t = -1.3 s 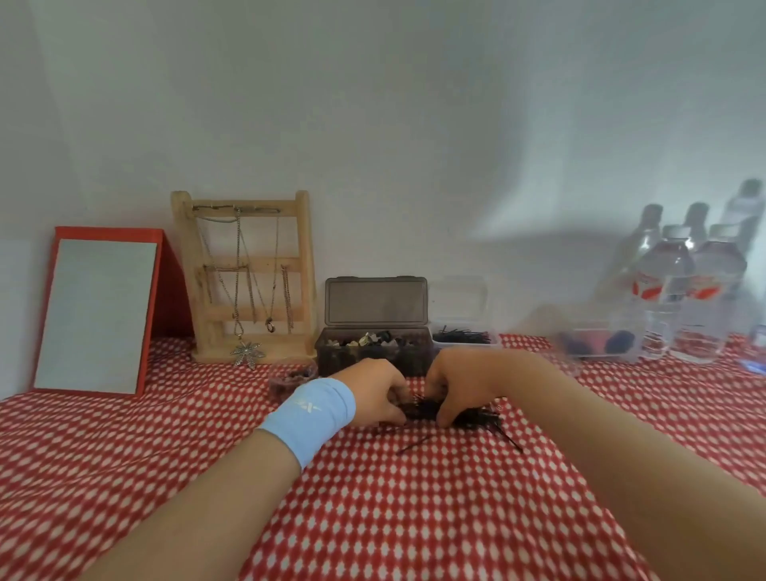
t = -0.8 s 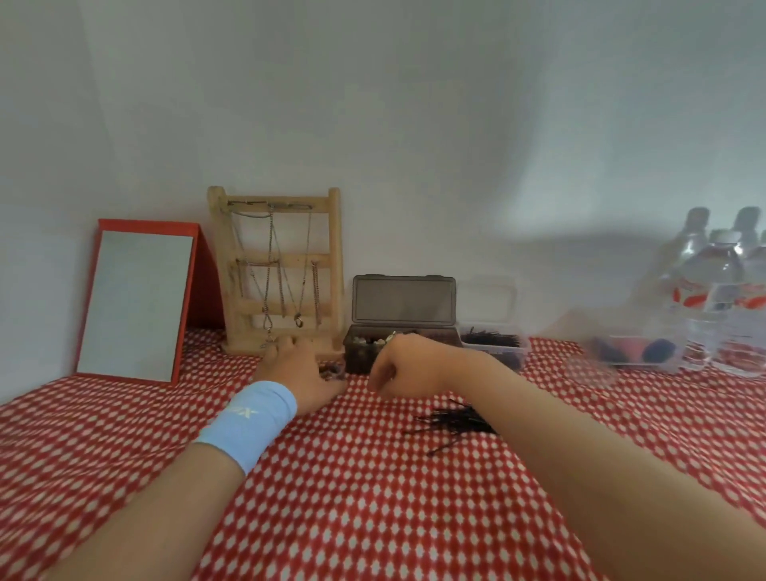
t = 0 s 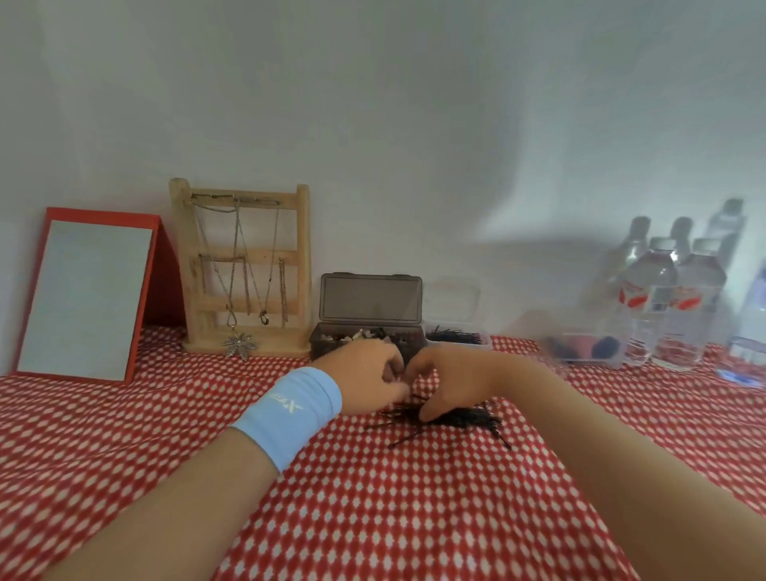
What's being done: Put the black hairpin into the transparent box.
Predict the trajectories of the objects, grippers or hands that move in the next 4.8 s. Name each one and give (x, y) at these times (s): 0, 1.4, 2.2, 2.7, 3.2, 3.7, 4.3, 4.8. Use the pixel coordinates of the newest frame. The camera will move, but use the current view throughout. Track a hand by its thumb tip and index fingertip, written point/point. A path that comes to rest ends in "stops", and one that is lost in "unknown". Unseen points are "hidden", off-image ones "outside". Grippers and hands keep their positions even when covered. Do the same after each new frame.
bunch of black hairpins: hidden (447, 384) (448, 362) (473, 349) (451, 325) (468, 302) (476, 287) (455, 335)
left hand: (414, 384)/(407, 366) (439, 374)/(432, 371) (416, 342)/(424, 345) (396, 353)/(397, 364) (419, 297)/(439, 287) (428, 309)/(432, 283) (434, 309)/(437, 313) (430, 313)/(439, 294)
right hand: (416, 415)/(399, 384) (441, 388)/(449, 381) (446, 370)/(442, 380) (455, 349)/(472, 353) (432, 318)/(436, 338) (451, 283)/(445, 288) (461, 280)/(454, 279) (457, 321)/(444, 316)

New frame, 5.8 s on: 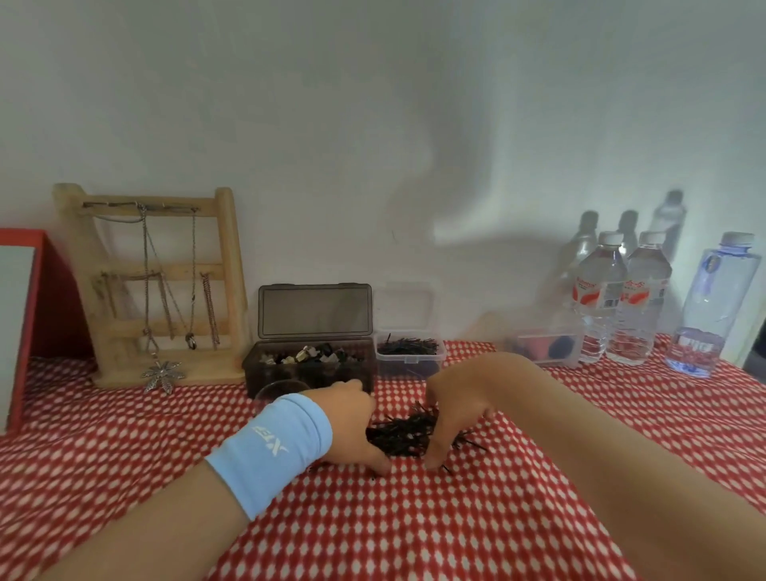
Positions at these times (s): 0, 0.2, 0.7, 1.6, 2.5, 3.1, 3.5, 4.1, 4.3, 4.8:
bunch of black hairpins: hidden hidden (392, 434) (370, 426) (406, 362) (406, 337) (399, 323) (427, 284) (419, 295) (426, 299)
left hand: (393, 463)/(376, 418) (386, 435)/(394, 412) (365, 440)/(373, 416) (348, 400)/(350, 401) (399, 333)/(406, 331) (391, 306)/(407, 277) (385, 296)/(394, 271) (401, 312)/(426, 331) (396, 307)/(429, 327) (385, 321)/(399, 345)
right hand: (428, 464)/(423, 409) (433, 440)/(412, 411) (408, 433)/(387, 415) (369, 426)/(354, 418) (403, 344)/(392, 360) (388, 322)/(379, 326) (381, 314)/(378, 319) (417, 268)/(412, 269) (410, 282)/(401, 282) (411, 288)/(403, 289)

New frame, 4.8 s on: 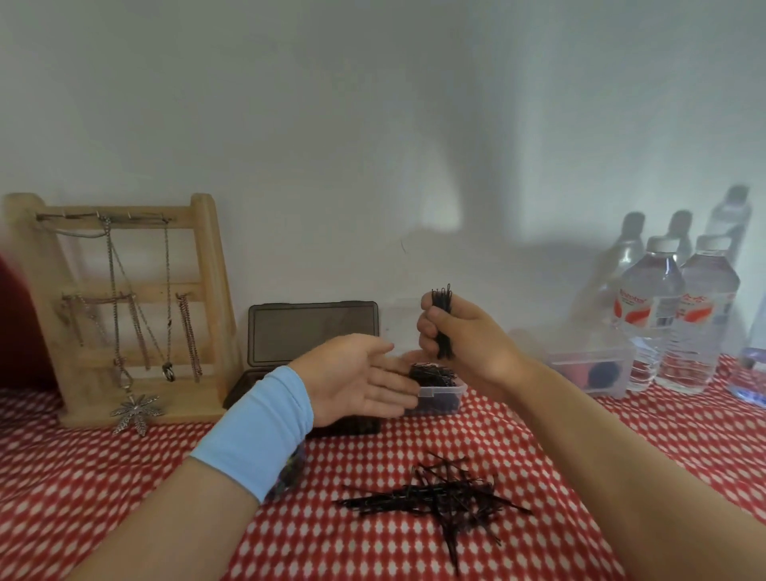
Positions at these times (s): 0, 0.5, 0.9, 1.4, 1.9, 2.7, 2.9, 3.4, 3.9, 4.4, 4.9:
bunch of black hairpins: (443, 322) (411, 372) (430, 378) (435, 377) (435, 377) hidden hidden hidden hidden hidden hidden
bunch of black hairpins: hidden hidden hidden hidden hidden hidden hidden hidden hidden (451, 500) (427, 491)
single black hairpin: hidden hidden hidden hidden hidden (440, 351) (426, 342) hidden hidden hidden hidden
left hand: (394, 350)/(411, 377) (382, 332)/(400, 321) (422, 388)/(432, 362) (424, 409)/(436, 365) (431, 402)/(436, 367) (424, 371)/(419, 343) (415, 357)/(414, 328) (406, 403)/(411, 365) (425, 468)/(417, 446) (467, 529)/(472, 466) (418, 506)/(416, 433)
right hand: (424, 309)/(414, 311) (419, 377)/(397, 345) (427, 364)/(420, 354) (443, 377)/(432, 373) (437, 372)/(422, 365) (435, 329)/(430, 332) (443, 315)/(441, 315) (425, 365)/(415, 367) (437, 464)/(430, 449) (485, 529)/(481, 492) (446, 471)/(431, 465)

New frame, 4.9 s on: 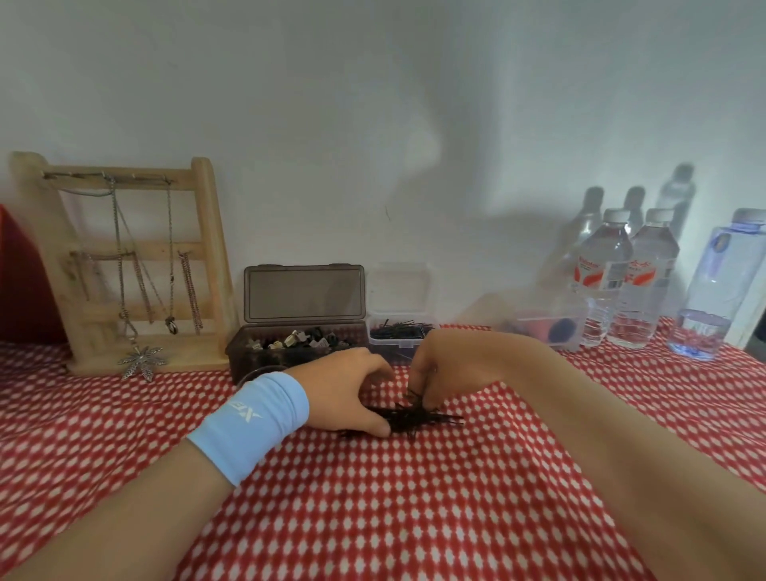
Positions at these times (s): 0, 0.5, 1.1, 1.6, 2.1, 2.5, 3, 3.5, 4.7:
bunch of black hairpins: (405, 418) (398, 420) (387, 422) (387, 416) (406, 382) (402, 368) (407, 348) (403, 355) (362, 344)
left hand: (396, 427)/(397, 374) (392, 433)/(397, 376) (374, 436)/(375, 407) (369, 420)/(369, 409) (388, 368)/(383, 366) (383, 365)/(389, 349) (384, 347)/(387, 334) (379, 332)/(406, 311) (344, 322)/(354, 305)
right hand: (421, 402)/(409, 398) (425, 421)/(407, 404) (404, 432)/(382, 407) (395, 421)/(371, 408) (399, 383)/(392, 387) (401, 367)/(395, 380) (402, 344)/(392, 363) (387, 350)/(387, 361) (345, 343)/(336, 351)

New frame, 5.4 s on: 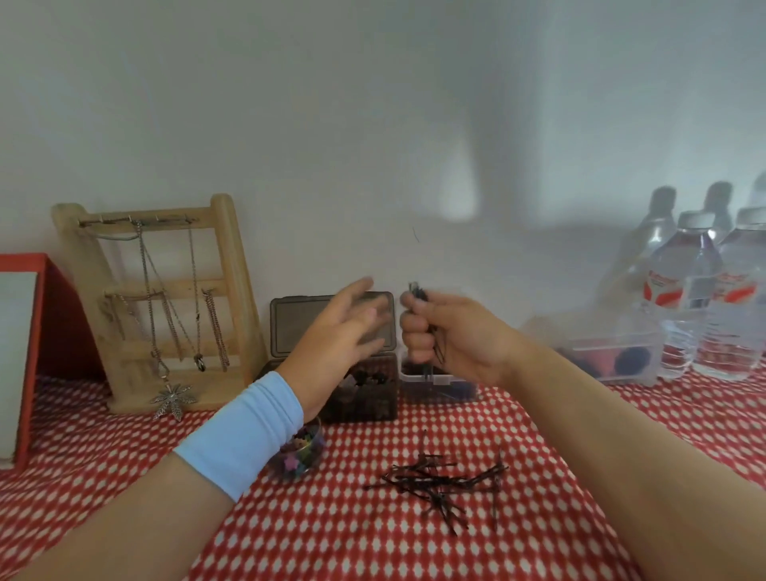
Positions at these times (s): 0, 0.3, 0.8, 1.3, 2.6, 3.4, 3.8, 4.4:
bunch of black hairpins: (426, 325) (449, 291) (451, 289) (450, 297) (443, 364) hidden hidden hidden
bunch of black hairpins: (438, 484) (438, 484) (438, 484) (438, 484) (438, 484) (443, 483) (430, 466) (400, 478)
left hand: (378, 307)/(381, 279) (440, 336)/(448, 344) (395, 296)/(433, 327) (398, 316)/(400, 325) (438, 386)/(442, 344) (440, 511)/(442, 431) (426, 464)/(446, 427) (379, 486)/(408, 421)
right hand: (409, 305)/(406, 308) (440, 271)/(434, 270) (439, 276)/(430, 277) (434, 288)/(422, 294) (458, 366)/(446, 359) (498, 491)/(458, 462) (444, 464)/(441, 455) (409, 502)/(407, 445)

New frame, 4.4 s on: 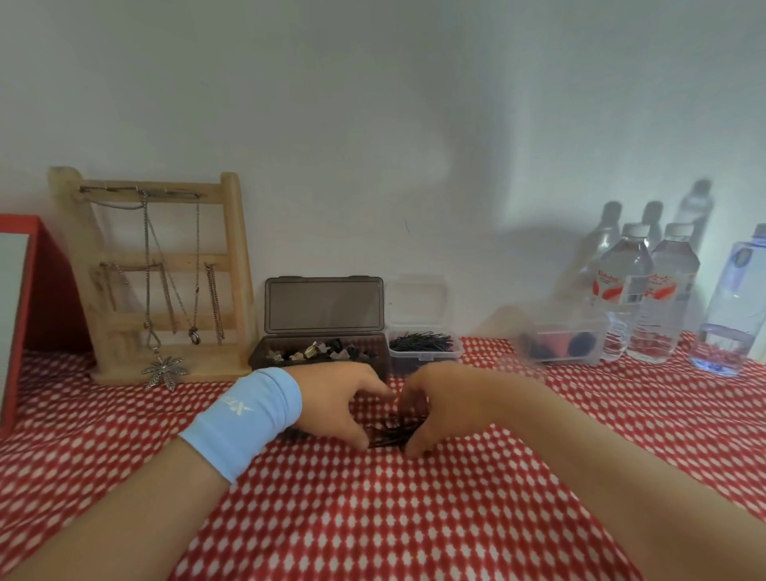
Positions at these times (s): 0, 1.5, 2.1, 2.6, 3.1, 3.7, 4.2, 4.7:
bunch of black hairpins: (394, 436) (399, 426) (412, 422) (409, 422) (419, 342) (419, 342) hidden hidden
left hand: (377, 442)/(399, 390) (381, 419)/(391, 410) (406, 426)/(399, 427) (405, 424)/(411, 421) (417, 343)/(419, 339) (400, 321)/(417, 315) (409, 372)/(412, 373) (412, 410)/(417, 412)
right hand: (403, 454)/(397, 410) (412, 434)/(396, 420) (420, 423)/(402, 419) (414, 423)/(409, 412) (435, 348)/(426, 353) (430, 332)/(415, 319) (444, 416)/(437, 409) (445, 372)/(438, 373)

